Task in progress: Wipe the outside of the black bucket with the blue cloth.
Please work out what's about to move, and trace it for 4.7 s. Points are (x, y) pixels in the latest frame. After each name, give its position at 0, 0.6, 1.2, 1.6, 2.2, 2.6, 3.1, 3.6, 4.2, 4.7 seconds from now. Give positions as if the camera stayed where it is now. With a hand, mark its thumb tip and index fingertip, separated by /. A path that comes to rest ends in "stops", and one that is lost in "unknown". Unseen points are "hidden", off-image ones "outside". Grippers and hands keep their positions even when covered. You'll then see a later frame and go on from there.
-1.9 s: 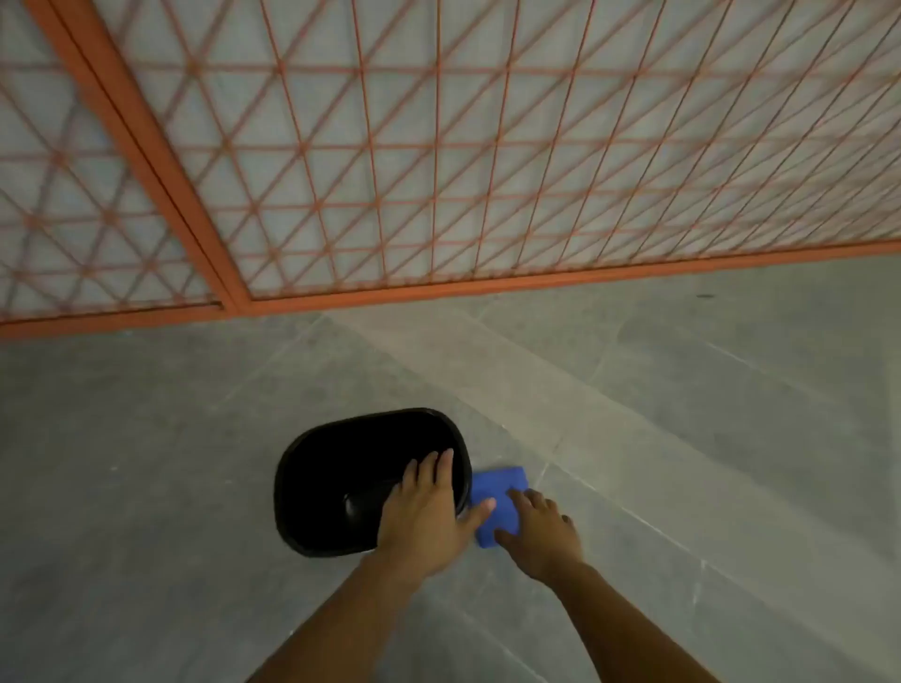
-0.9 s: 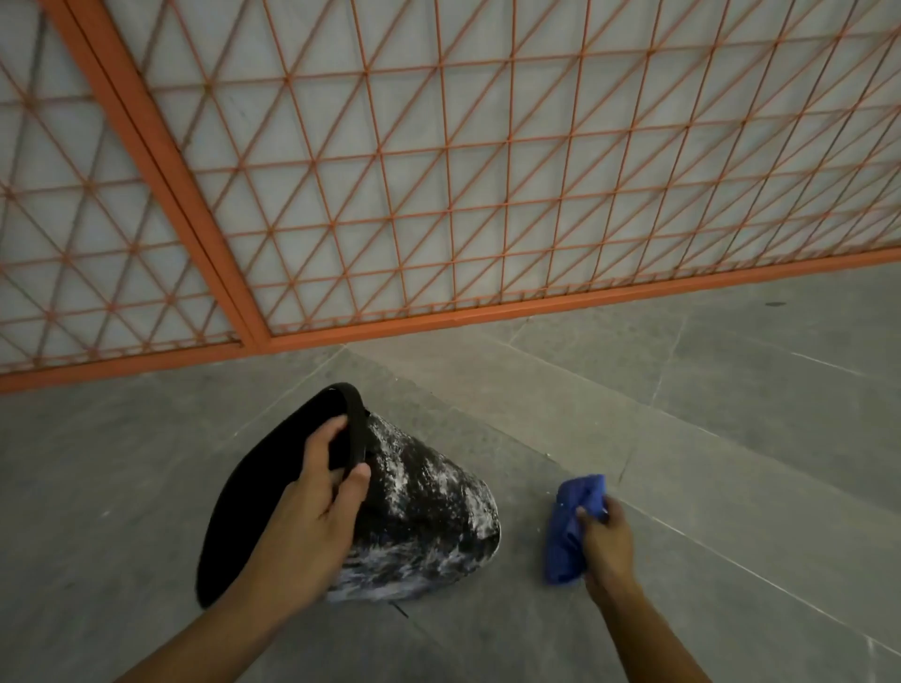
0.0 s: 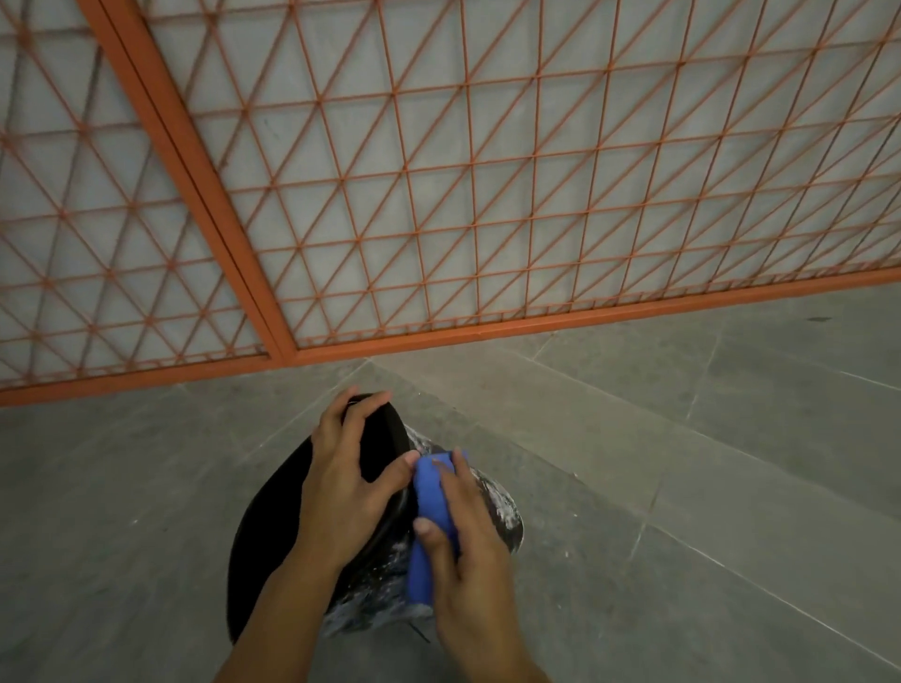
black bucket: (366, 518) (361, 527) (371, 522) (371, 524) (370, 527) (370, 528) (361, 532) (362, 537) (361, 528) (367, 524)
blue cloth: (431, 518) (411, 531) (447, 516) (420, 551) (432, 529) (438, 510) (411, 544) (431, 533) (420, 524) (464, 530)
left hand: (414, 455)/(397, 391) (383, 463)/(375, 401) (416, 460)/(407, 403) (405, 463)/(402, 411) (401, 470)/(400, 410) (395, 467)/(391, 407) (378, 476)/(378, 419) (369, 470)/(369, 413) (402, 469)/(379, 382) (433, 467)/(393, 381)
right hand: (406, 509)/(430, 453) (409, 531)/(401, 481) (435, 517)/(439, 467) (418, 563)/(433, 486) (403, 524)/(432, 458) (427, 499)/(436, 453) (393, 547)/(414, 482) (411, 537)/(432, 484) (398, 534)/(423, 468) (433, 524)/(459, 478)

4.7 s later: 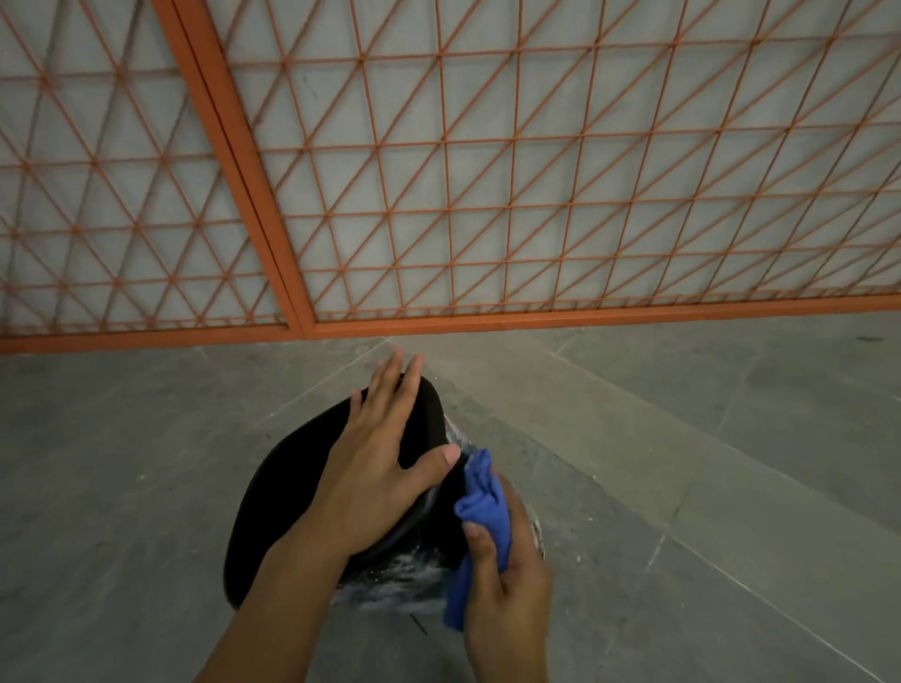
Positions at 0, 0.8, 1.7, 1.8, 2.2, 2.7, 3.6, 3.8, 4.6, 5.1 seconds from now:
blue cloth: (481, 518) (444, 507) (479, 527) (492, 503) (520, 514) (498, 521) (528, 533) (523, 516) (531, 539) (473, 542)
left hand: (454, 447)/(418, 351) (371, 429)/(362, 354) (367, 430)/(363, 360) (361, 429)/(358, 363) (372, 427)/(369, 357) (374, 431)/(374, 359) (386, 438)/(392, 365) (376, 439)/(380, 364) (381, 446)/(377, 369) (392, 441)/(398, 366)
right hand: (448, 509)/(482, 461) (439, 517)/(452, 466) (466, 527)/(479, 481) (488, 510)/(493, 468) (514, 507)/(521, 482) (494, 511)/(504, 479) (522, 512)/(518, 513) (518, 503)/(515, 498) (527, 523)/(521, 522) (460, 543)/(476, 489)

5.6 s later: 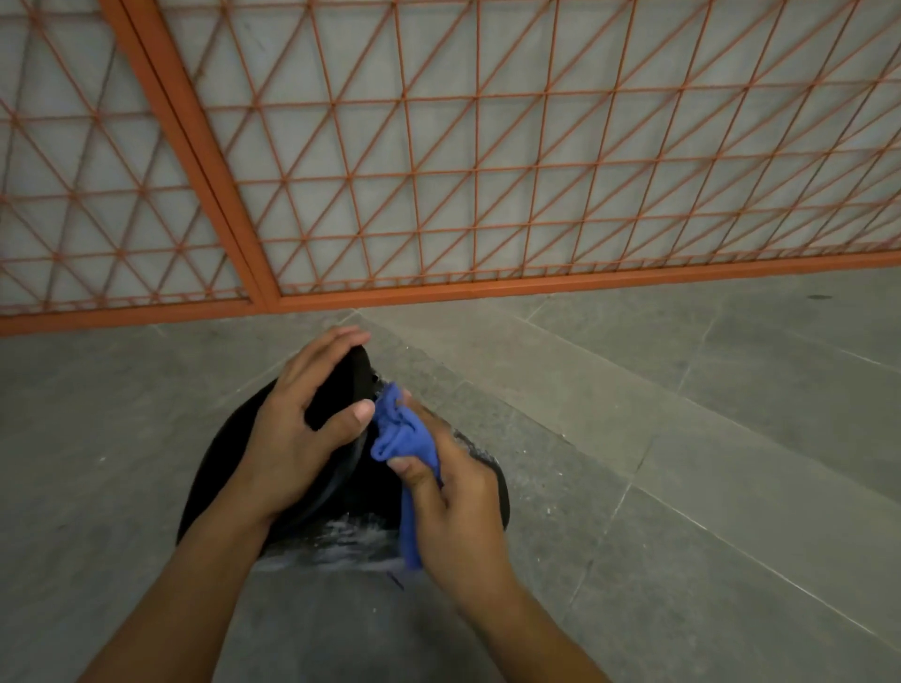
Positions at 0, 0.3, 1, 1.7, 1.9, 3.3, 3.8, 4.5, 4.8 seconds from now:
blue cloth: (403, 446) (386, 462) (383, 427) (391, 460) (420, 472) (416, 472) (432, 481) (436, 486) (438, 444)
left hand: (373, 403)/(376, 327) (359, 408)/(368, 334) (347, 397)/(347, 328) (366, 400)/(360, 326) (364, 402)/(360, 324) (321, 404)/(325, 333) (344, 409)/(349, 332) (340, 397)/(344, 336) (342, 391)/(348, 330)
right hand: (393, 442)/(399, 387) (386, 477)/(385, 411) (375, 439)/(379, 380) (385, 468)/(381, 415) (401, 476)/(409, 424) (392, 480)/(416, 418) (390, 490)/(419, 434) (417, 494)/(442, 445) (417, 444)/(432, 408)

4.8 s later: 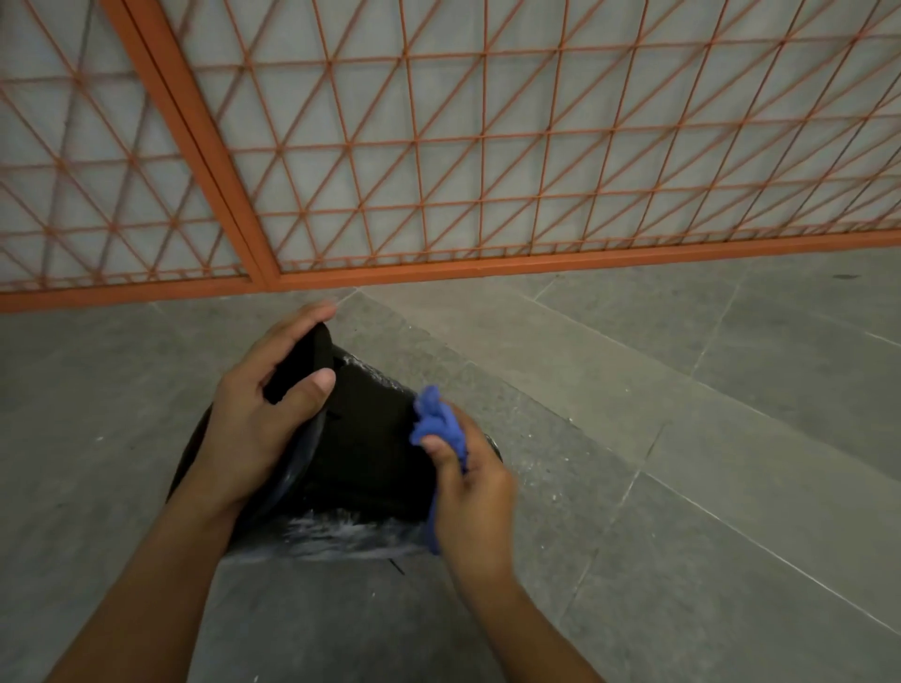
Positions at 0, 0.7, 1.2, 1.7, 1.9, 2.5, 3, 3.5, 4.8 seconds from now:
blue cloth: (438, 430) (380, 464) (432, 446) (478, 436) (489, 463) (477, 435) (492, 434) (522, 524) (384, 395)
left hand: (332, 372)/(340, 306) (330, 375)/(341, 308) (317, 374)/(329, 309) (327, 374)/(337, 311) (341, 381)/(356, 319) (329, 367)/(341, 313) (338, 368)/(347, 310) (315, 374)/(341, 323) (347, 365)/(358, 315)
right hand: (415, 429)/(431, 391) (339, 486)/(363, 414) (419, 454)/(430, 407) (469, 424)/(471, 404) (479, 452)/(480, 429) (468, 419)/(465, 406) (487, 413)/(484, 422) (536, 485)/(530, 491) (360, 389)/(363, 352)

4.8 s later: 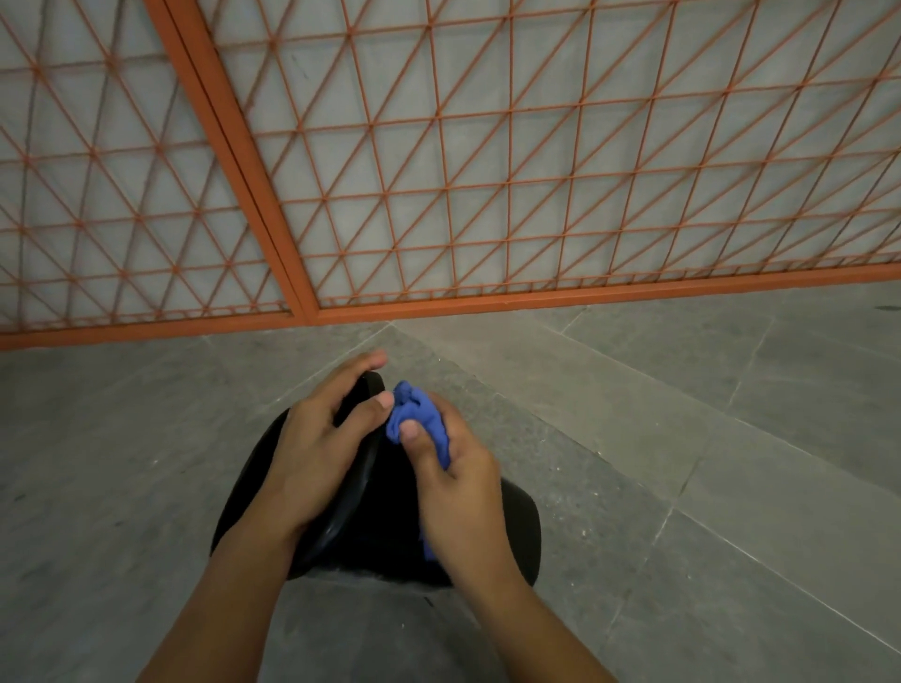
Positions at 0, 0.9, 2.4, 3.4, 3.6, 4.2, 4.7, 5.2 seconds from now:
blue cloth: (418, 427) (406, 463) (421, 473) (415, 440) (444, 438) (422, 470) (388, 466) (427, 486)
left hand: (385, 399)/(395, 352) (372, 402)/(389, 359) (402, 387)/(404, 344) (394, 377)/(398, 342) (398, 382)/(401, 343) (398, 393)/(406, 348) (360, 381)/(365, 346) (381, 391)/(383, 346)
right hand: (397, 421)/(399, 387) (386, 469)/(388, 413) (389, 473)/(422, 423) (403, 433)/(405, 381) (455, 420)/(446, 393) (428, 451)/(431, 406) (396, 454)/(385, 409) (425, 473)/(418, 429)

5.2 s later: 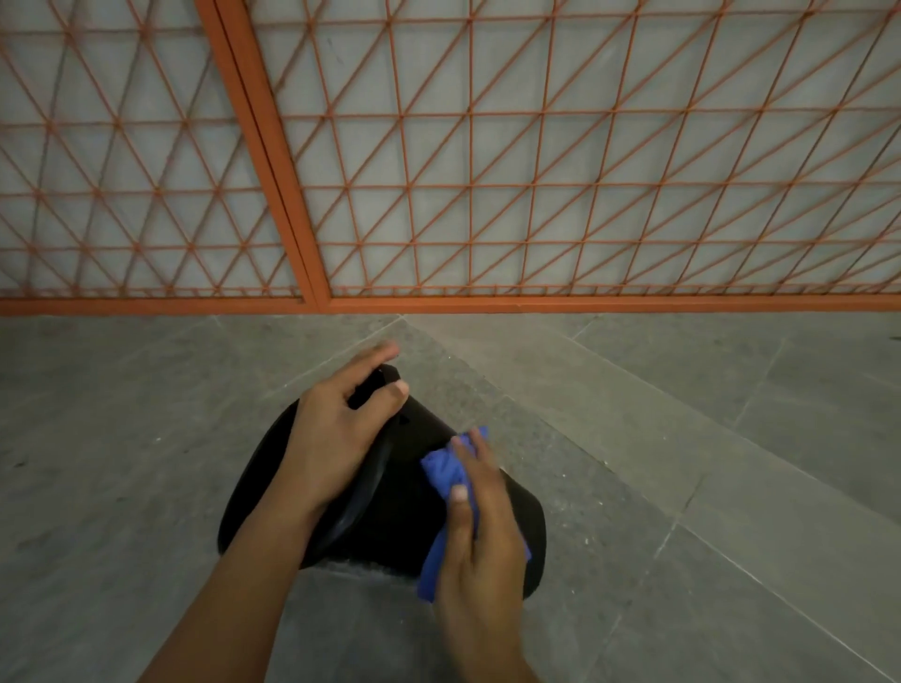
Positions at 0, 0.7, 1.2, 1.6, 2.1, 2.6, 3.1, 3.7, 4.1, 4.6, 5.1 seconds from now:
black bucket: (380, 487) (388, 487) (396, 489) (395, 489) (404, 507) (417, 525) (437, 522) (429, 524) stops
blue cloth: (450, 486) (491, 507) (469, 498) (479, 513) (554, 549) (561, 572) (507, 599) (491, 582) (492, 601) (522, 584) (479, 639)
left hand: (409, 387)/(410, 341) (386, 393)/(390, 336) (384, 386)/(388, 343) (369, 390)/(388, 348) (349, 401)/(363, 350) (435, 381)/(426, 341) (474, 410)/(417, 343) (472, 417)/(447, 353) (479, 417)/(460, 355) (478, 408)/(465, 353) (465, 412)/(457, 358)
right hand: (449, 472)/(444, 427) (496, 498)/(491, 465) (479, 489)/(470, 452) (491, 506)/(489, 466) (574, 527)/(561, 506) (568, 558)/(578, 532) (519, 610)/(508, 539) (500, 574)/(499, 502) (501, 606)/(512, 529) (525, 594)/(530, 531) (495, 637)/(507, 557)

